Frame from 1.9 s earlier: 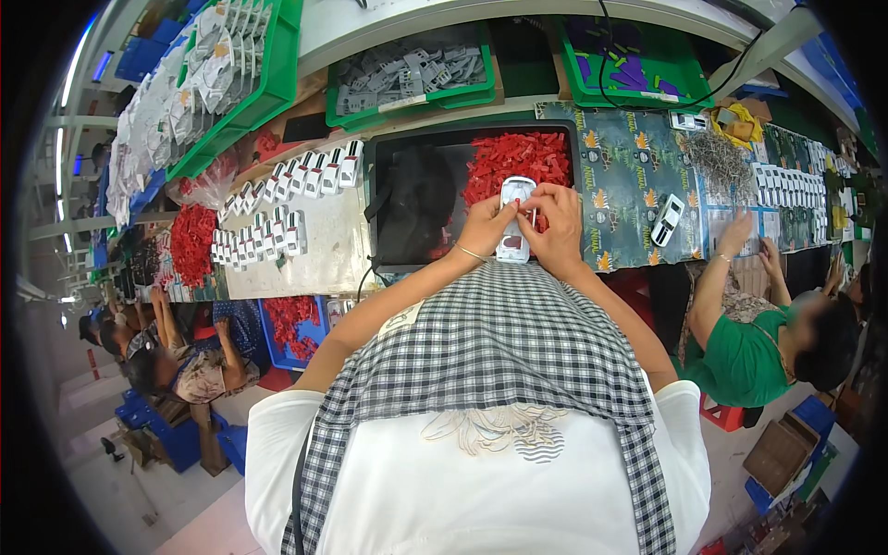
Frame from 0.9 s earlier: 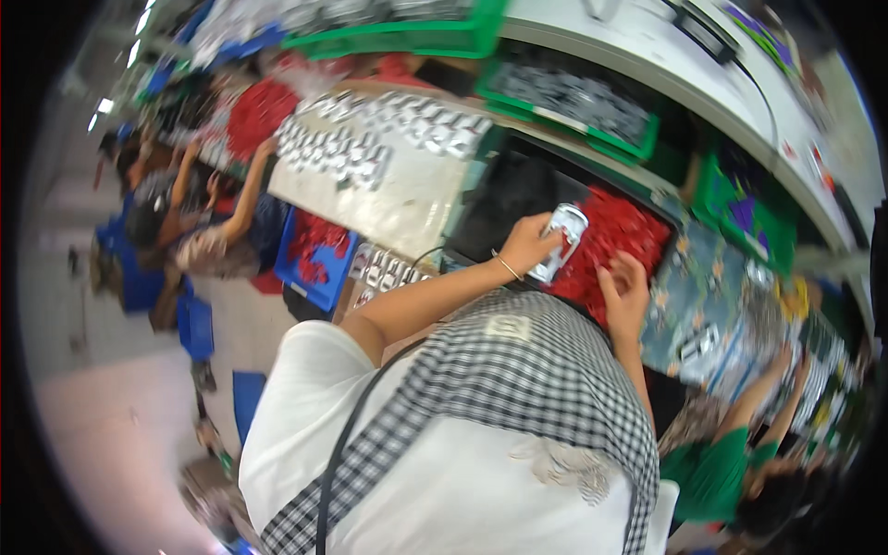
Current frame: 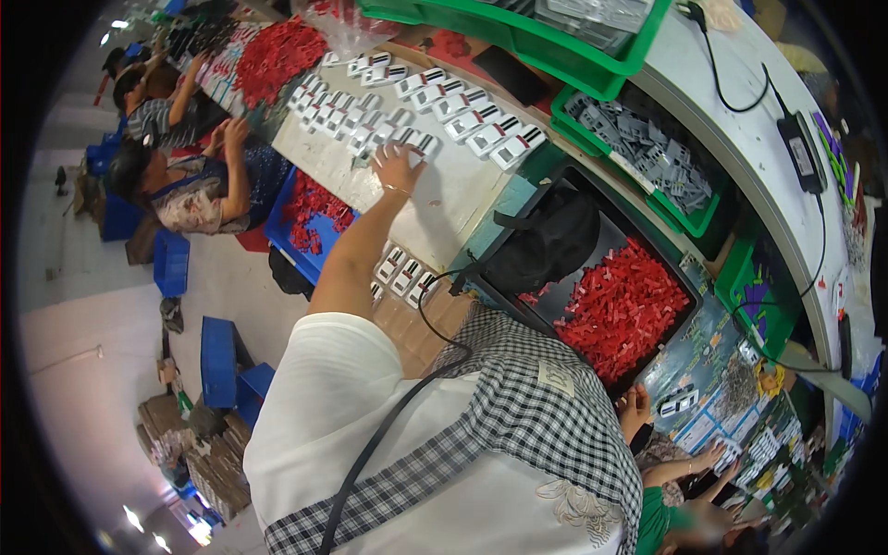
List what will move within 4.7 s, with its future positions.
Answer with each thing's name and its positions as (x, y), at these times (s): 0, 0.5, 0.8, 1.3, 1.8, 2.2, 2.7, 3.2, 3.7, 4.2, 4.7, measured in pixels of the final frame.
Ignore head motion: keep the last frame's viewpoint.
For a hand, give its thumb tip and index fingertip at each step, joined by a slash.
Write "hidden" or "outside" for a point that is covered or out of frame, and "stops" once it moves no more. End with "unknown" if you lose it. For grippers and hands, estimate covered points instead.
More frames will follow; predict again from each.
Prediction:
white toy car shell: (677, 402) (677, 402) (678, 396) (634, 380) (598, 330) (604, 334) (603, 336) (620, 343) (624, 345) (629, 353) (629, 353)
left hand: (421, 165)/(413, 148) (448, 172)/(447, 149) (534, 243)/(547, 231) (605, 354)/(625, 352) (593, 307)/(590, 308) (599, 312)/(597, 310) (593, 312)/(594, 310) (610, 292)/(611, 304) (612, 302)/(612, 308) (619, 317)/(620, 321) (617, 316)/(615, 323)
right hand: (633, 389)/(635, 384) (645, 398)/(659, 403) (656, 385)/(669, 399) (615, 373)/(614, 354) (635, 315)/(635, 309) (623, 304)/(624, 294) (618, 296)/(620, 291) (606, 325)/(619, 322) (608, 331)/(620, 328) (623, 337)/(630, 336) (619, 338)/(628, 339)

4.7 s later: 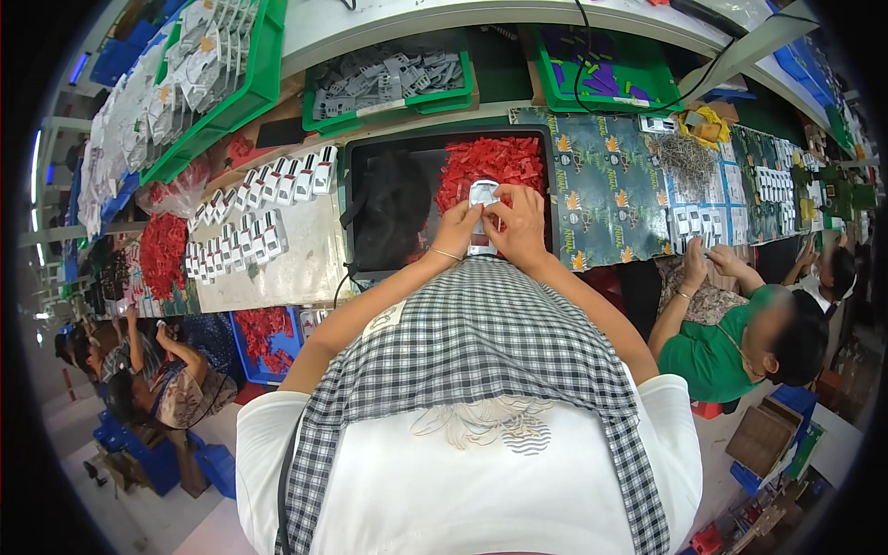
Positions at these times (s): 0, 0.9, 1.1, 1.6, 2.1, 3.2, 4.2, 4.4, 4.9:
white toy car shell: (483, 216) (473, 218) (473, 219) (480, 220) (483, 221) (474, 219) (287, 228) stops
white toy car shell: hidden hidden hidden (603, 230) (603, 230) (603, 230) (608, 214) (545, 196) (441, 231)
left hand: (478, 205)/(487, 212) (468, 207)/(480, 211) (470, 207)/(480, 212) (482, 211)/(486, 217) (482, 213)/(482, 213) (476, 212)/(475, 214) (351, 201)/(336, 180) (462, 216)/(464, 181) (448, 220)/(450, 217)
right hand: (489, 217)/(493, 211) (482, 223)/(486, 215) (483, 222)/(487, 214) (490, 212)/(504, 182) (487, 213)/(492, 188) (478, 211)/(482, 194) (600, 229)/(602, 233) (553, 228)/(556, 216) (507, 210)/(504, 200)

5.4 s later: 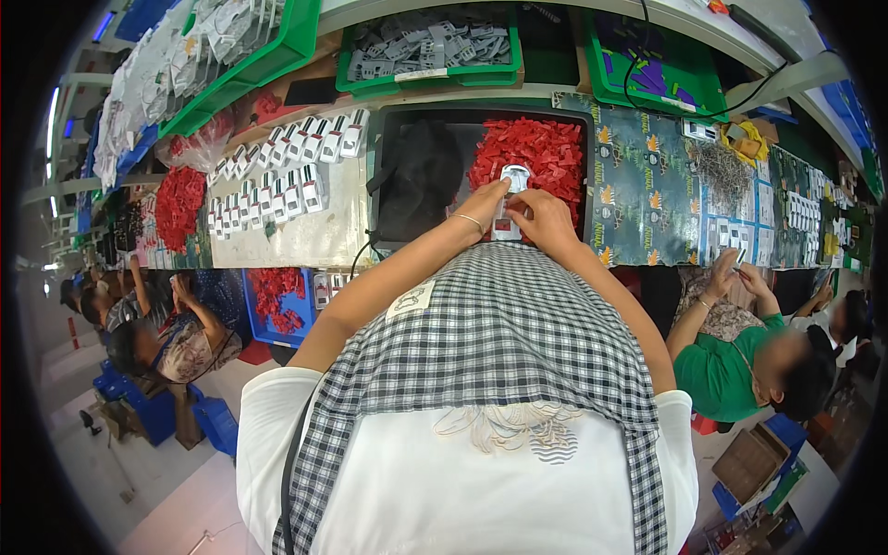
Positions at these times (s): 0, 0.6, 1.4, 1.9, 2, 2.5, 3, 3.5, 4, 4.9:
white toy car shell: (511, 203) (509, 204) (511, 205) (513, 206) (512, 206) (512, 204) (514, 202) (470, 200) (337, 182) (285, 201)
left hand: (507, 178)/(518, 190) (506, 182)/(518, 190) (507, 183)/(519, 188) (507, 182)/(520, 190) (506, 181)/(520, 190) (515, 191)/(521, 199) (521, 202)/(520, 200) (492, 197)/(488, 193) (359, 183)/(340, 168) (291, 194)/(271, 183)
right hand: (514, 214)/(515, 204) (520, 223)/(514, 213) (519, 219)/(514, 206) (520, 212)/(520, 205) (520, 210)/(522, 202) (525, 204)/(537, 182) (524, 197)/(531, 179) (491, 189)/(498, 173) (502, 197)/(502, 185) (561, 226)/(564, 219)

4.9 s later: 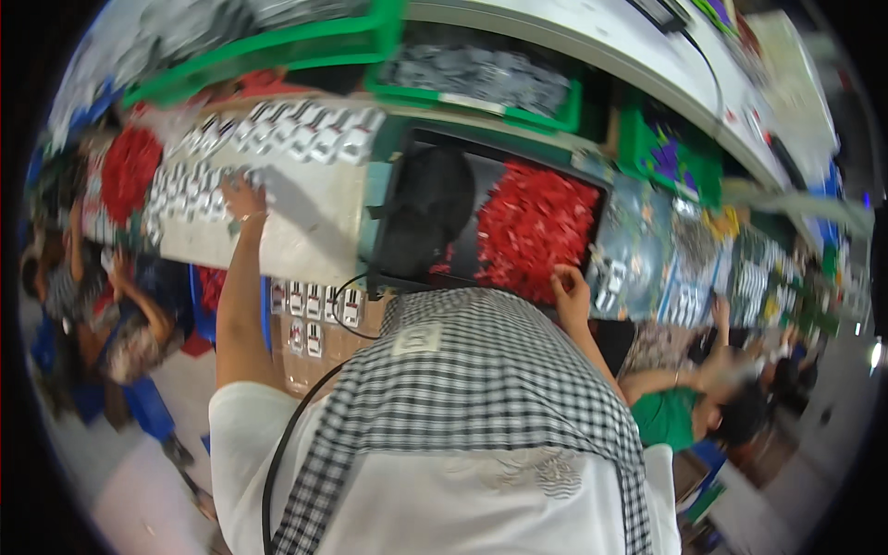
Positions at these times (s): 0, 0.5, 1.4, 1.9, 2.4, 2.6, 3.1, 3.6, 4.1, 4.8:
white toy car shell: (610, 286) (604, 278) (460, 245) (517, 243) (533, 257) (532, 260) (532, 263) (534, 268) (532, 270) (480, 268)
small red plastic piece: hidden hidden hidden (563, 237) hidden hidden hidden (556, 260) hidden hidden
left hand: (260, 183)/(241, 166) (380, 201)/(384, 177) (467, 230)/(466, 235) (521, 220)/(526, 230) (533, 229)/(541, 239) (529, 230)/(539, 238) (531, 236)/(539, 245) (536, 251)/(541, 257) (539, 261)/(538, 262) (486, 261)/(484, 259)
right hand: (553, 277)/(557, 270) (585, 292)/(613, 287) (533, 266)/(531, 258) (559, 246)/(555, 234) (535, 261)/(540, 248) (538, 263)/(543, 254) (541, 264)/(546, 256) (548, 268)/(566, 254) (547, 265)/(557, 242) (493, 259)/(498, 246)

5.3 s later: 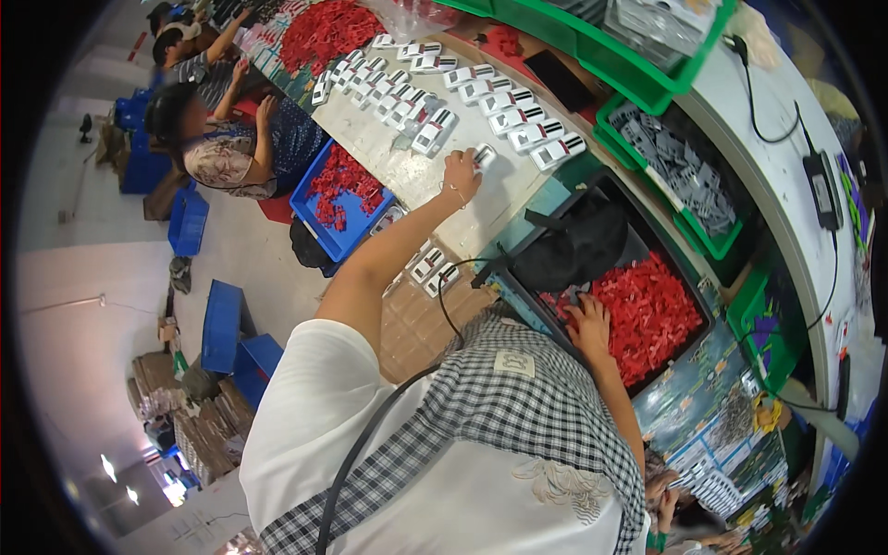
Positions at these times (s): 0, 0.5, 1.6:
white toy car shell: (434, 130) (434, 130) (465, 139)
left hand: (479, 176)/(475, 152) (421, 115)/(414, 102) (496, 172)/(490, 142)
right hand: (571, 327)/(569, 308) (581, 336)/(581, 325) (584, 337)/(582, 326)

